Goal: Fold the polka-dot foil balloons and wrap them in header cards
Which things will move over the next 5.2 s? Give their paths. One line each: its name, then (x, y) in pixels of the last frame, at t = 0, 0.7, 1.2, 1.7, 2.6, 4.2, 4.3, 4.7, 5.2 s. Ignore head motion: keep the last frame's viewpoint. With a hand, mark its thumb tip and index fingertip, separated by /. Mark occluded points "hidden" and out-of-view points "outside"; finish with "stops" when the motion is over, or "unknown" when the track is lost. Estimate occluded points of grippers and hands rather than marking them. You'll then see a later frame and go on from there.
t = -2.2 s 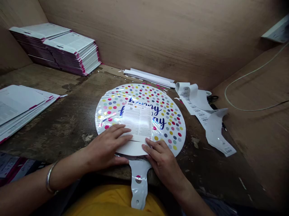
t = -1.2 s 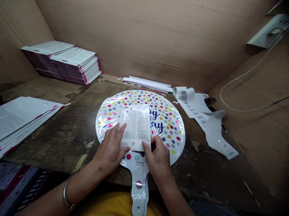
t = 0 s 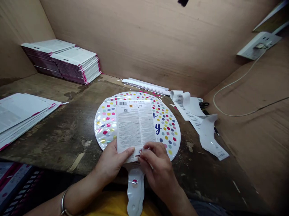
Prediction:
white printed header card sleeve: (135, 128) (121, 118) (74, 51) (75, 53) stops
polka-dot birthday foil balloon: (156, 125) (156, 125) (156, 125) (138, 120) (141, 121) hidden (153, 114) (146, 127) (140, 125)
left hand: (135, 145)/(133, 138) (111, 129)/(120, 121) (76, 58)/(75, 54) (114, 145)/(124, 131) (135, 146)/(135, 148) unknown

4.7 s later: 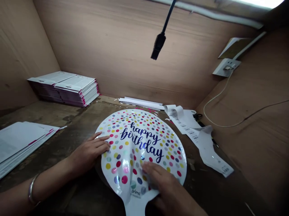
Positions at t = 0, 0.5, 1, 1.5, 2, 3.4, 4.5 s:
polka-dot birthday foil balloon: (141, 147) (136, 145) (138, 131) (137, 131) (136, 132) (134, 135) (145, 143)
left hand: (102, 152)/(109, 152) (100, 151)/(109, 150) (108, 129)/(103, 133) (104, 131)/(98, 137) (103, 132)/(98, 137) (117, 161)/(120, 144) (130, 155)/(138, 154)
right hand: (153, 192)/(142, 167) (171, 164)/(162, 155) (167, 138)/(167, 144) (170, 142)/(170, 147) (169, 141)/(170, 145) (151, 160)/(146, 148) (143, 198)/(135, 168)

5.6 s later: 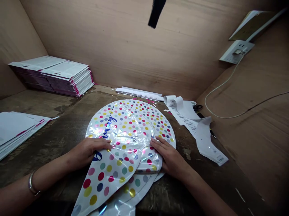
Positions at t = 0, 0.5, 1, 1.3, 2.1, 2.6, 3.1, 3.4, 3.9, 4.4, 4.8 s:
polka-dot birthday foil balloon: (124, 153) (129, 139) (128, 129) (128, 128) (131, 128) (124, 129) (125, 128) (123, 127) (141, 107) (130, 149) (127, 138)
left hand: (105, 152)/(112, 151) (105, 134)/(107, 135) (106, 129)/(106, 125) (106, 130)/(106, 130) (135, 139)/(133, 124) (107, 124)/(106, 115) (108, 123)/(103, 112) (120, 115)/(116, 115) (125, 102)/(126, 100) (103, 150)/(109, 152) (106, 137)/(104, 141)
right hand: (157, 156)/(149, 142) (153, 138)/(151, 142) (150, 131)/(152, 135) (148, 131)/(150, 135) (150, 140)/(152, 133) (134, 136)/(131, 128) (133, 137)/(131, 128) (133, 137)/(131, 128) (156, 110)/(152, 106) (150, 162)/(142, 155) (147, 142)/(149, 150)

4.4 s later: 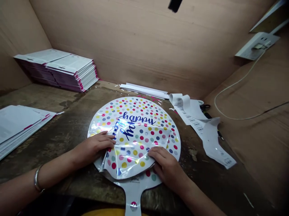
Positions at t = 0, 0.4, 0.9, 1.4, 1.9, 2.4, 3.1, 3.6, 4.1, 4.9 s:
polka-dot birthday foil balloon: (135, 147) (132, 136) (131, 136) (136, 136) (139, 137) (140, 138) (141, 145) (141, 146) (139, 139) (139, 127)
left hand: (108, 148)/(114, 149) (111, 134)/(109, 138) (111, 135)/(116, 129) (132, 137)/(134, 123) (131, 137)/(133, 123) unknown
right hand: (155, 162)/(147, 155) (153, 141)/(155, 149) (151, 138)/(151, 142) (154, 138)/(154, 141) (168, 144)/(167, 136) (139, 128)/(141, 124) (144, 132)/(144, 136) (151, 147)/(140, 140) (146, 147)/(141, 137) (149, 132)/(149, 134)

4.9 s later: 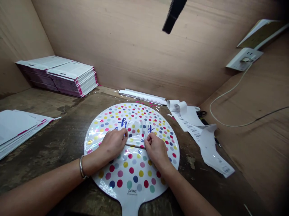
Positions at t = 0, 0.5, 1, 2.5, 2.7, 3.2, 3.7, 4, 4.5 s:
polka-dot birthday foil balloon: (137, 133) (137, 135) (136, 152) (155, 141) (175, 141) (146, 149) (134, 147) (160, 142) (146, 153)
white printed header card sleeve: (15, 125) (15, 125) (15, 125) hidden (114, 158) (122, 154) (113, 151) (122, 150) (125, 153)
left hand: (126, 136)/(127, 137) (133, 148)/(138, 136) (126, 146)/(130, 146) outside/(8, 129) (111, 179)/(118, 165) (120, 178)/(130, 137) (120, 177)/(126, 133) (122, 172)/(130, 133) (121, 175)/(131, 135)
right hand: (147, 139)/(147, 141) (145, 148)/(140, 132) unknown

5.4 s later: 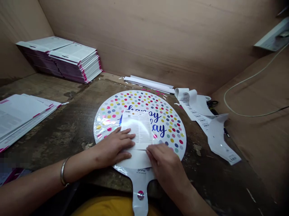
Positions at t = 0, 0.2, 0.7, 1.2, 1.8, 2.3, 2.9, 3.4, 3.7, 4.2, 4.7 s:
left hand: (129, 157)/(135, 147) (128, 156)/(133, 143) (126, 156)/(132, 141) (126, 155)/(131, 140) (125, 155)/(131, 140) (125, 155)/(131, 142) (124, 154)/(131, 139) (123, 155)/(130, 139) (123, 153)/(130, 138) (123, 162)/(128, 140) (126, 156)/(127, 157)
right hand: (148, 151)/(144, 152) (144, 149)/(142, 152) (133, 150)/(129, 149) (133, 151)/(128, 150) (135, 154)/(132, 157) (129, 148)/(129, 152) (181, 171)/(181, 175) (157, 166)/(157, 172) (164, 159)/(160, 150) (151, 160)/(140, 151) (143, 156)/(139, 156)

